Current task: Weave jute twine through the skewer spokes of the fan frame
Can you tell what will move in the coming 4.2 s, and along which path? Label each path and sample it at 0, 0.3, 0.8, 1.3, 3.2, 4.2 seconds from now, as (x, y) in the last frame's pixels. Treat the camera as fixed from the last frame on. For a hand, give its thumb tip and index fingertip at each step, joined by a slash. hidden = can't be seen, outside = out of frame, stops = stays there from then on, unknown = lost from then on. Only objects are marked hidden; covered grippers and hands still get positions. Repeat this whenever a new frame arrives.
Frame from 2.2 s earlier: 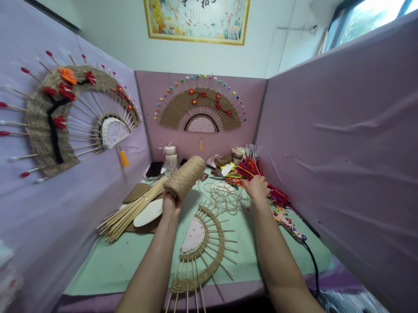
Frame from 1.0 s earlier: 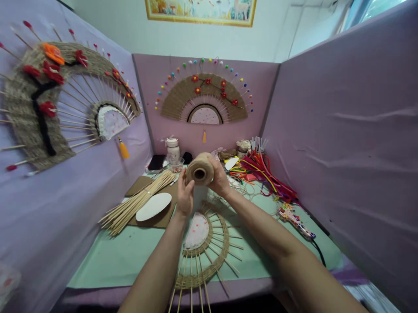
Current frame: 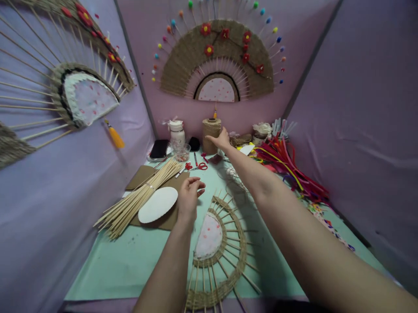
partly woven skewer fan frame: (219, 243) (219, 243) (218, 244) (227, 255) (219, 247) (220, 258)
loose strand of jute twine: (238, 188) (238, 188) (238, 188) (257, 193) (260, 189) (256, 196)
left hand: (200, 181)/(198, 179) (211, 194)/(205, 191) (213, 202)/(212, 192) (222, 196)/(220, 198) (210, 185)/(211, 183) (219, 186)/(221, 194)

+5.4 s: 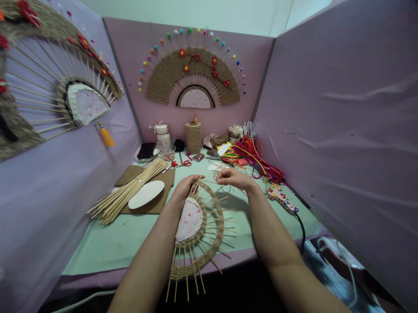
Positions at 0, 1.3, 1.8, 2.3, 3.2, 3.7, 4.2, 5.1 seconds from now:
partly woven skewer fan frame: (199, 226) (201, 227) (201, 231) (201, 231) (204, 228) (204, 226) (204, 221) (206, 215)
left hand: (199, 176)/(203, 177) (199, 173)/(199, 178) (205, 181)/(198, 182) (205, 184)/(198, 182) (195, 173)/(193, 176) (195, 172)/(192, 175) (186, 166)/(186, 172) (183, 168)/(185, 170)
right hand: (217, 182)/(219, 183) (216, 181)/(219, 182) (216, 184)/(217, 184) (212, 176)/(214, 177) (215, 189)/(214, 189) (216, 184)/(217, 185) (220, 171)/(210, 182) (213, 179)/(209, 183)

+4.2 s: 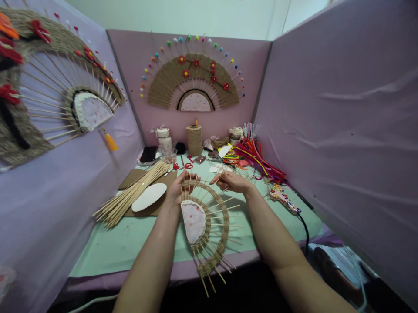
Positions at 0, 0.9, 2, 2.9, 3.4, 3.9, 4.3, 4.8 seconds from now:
partly woven skewer fan frame: (206, 223) (208, 216) (207, 209) (204, 202) (206, 199) (209, 193) (209, 202) (209, 203)
left hand: (187, 169)/(187, 175) (184, 170)/(187, 173) (189, 174)/(195, 170) (179, 169)/(185, 165) (180, 169)/(185, 163) (185, 172)/(177, 168) (204, 178)/(205, 168) (199, 173)/(201, 165)
right hand: (220, 173)/(211, 184) (214, 181)/(210, 185) (226, 163)/(219, 173) (226, 163)/(216, 175) (218, 174)/(217, 176) (222, 170)/(220, 173) (215, 175)/(218, 181) (221, 169)/(212, 179)

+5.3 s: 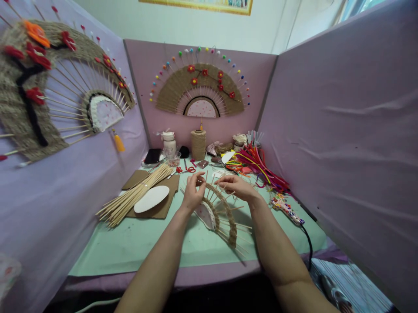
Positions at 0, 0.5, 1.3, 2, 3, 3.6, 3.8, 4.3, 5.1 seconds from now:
left hand: (204, 182)/(205, 174) (206, 183)/(210, 176) (206, 183)/(211, 184) (205, 183)/(210, 183) (210, 184)/(211, 187) (208, 182)/(211, 182) (210, 184)/(211, 184) stops
right hand: (218, 184)/(215, 185) (219, 184)/(219, 186) (229, 171)/(229, 174) (223, 190)/(223, 191) (224, 192)/(225, 196) (227, 191)/(228, 193) (228, 189)/(229, 191) (229, 186)/(231, 188) (236, 188)/(240, 195)

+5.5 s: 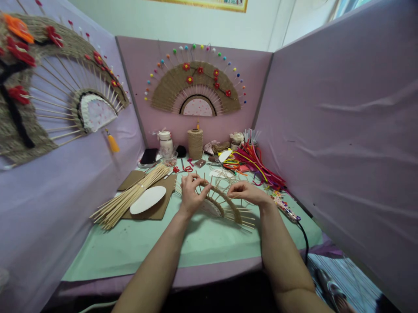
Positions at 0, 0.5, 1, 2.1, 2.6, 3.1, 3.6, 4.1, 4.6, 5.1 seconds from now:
partly woven skewer fan frame: (213, 203) (214, 201) (213, 201) (214, 201) (214, 201) (215, 169) (198, 171) (195, 170) (182, 166) (182, 166)
left hand: (210, 185)/(208, 185) (207, 184)/(208, 179) (208, 184)/(208, 180) (209, 184)/(208, 180) (209, 184)/(208, 179) (203, 180)/(202, 179) (203, 183)/(206, 179) (201, 182)/(203, 177) (194, 176)/(191, 172) (192, 176)/(192, 172)
right hand: (228, 196)/(230, 198) (226, 196)/(226, 197) (228, 190)/(224, 190) (234, 184)/(229, 193) (231, 197)/(217, 187) (237, 175)/(230, 169) (231, 180)/(219, 176) (227, 180)/(224, 178) (226, 181)/(225, 182) (226, 180)/(225, 181)

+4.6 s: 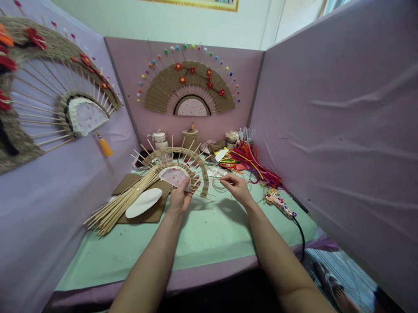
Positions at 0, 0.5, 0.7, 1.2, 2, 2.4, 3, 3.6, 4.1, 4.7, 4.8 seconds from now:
partly woven skewer fan frame: (177, 167) (177, 168) (178, 167) (185, 168) (182, 167) (175, 166) (174, 167) (175, 168) (171, 167) stops
left hand: (190, 177)/(186, 173) (187, 177)/(187, 173) (188, 177)/(188, 173) (197, 184)/(200, 174) (195, 183)/(206, 177) (189, 180)/(198, 171) (190, 178)/(198, 170) (189, 178)/(198, 169) (186, 177)/(193, 168) stops
right hand: (221, 180)/(221, 181) (221, 179)/(221, 181) (220, 181)/(219, 183) (214, 188)/(214, 191) (213, 190)/(215, 194) (221, 187)/(222, 187) (215, 192)/(217, 195) (209, 199)/(212, 202) (217, 194)/(219, 195) (210, 200)/(213, 201) (209, 201)/(212, 203)

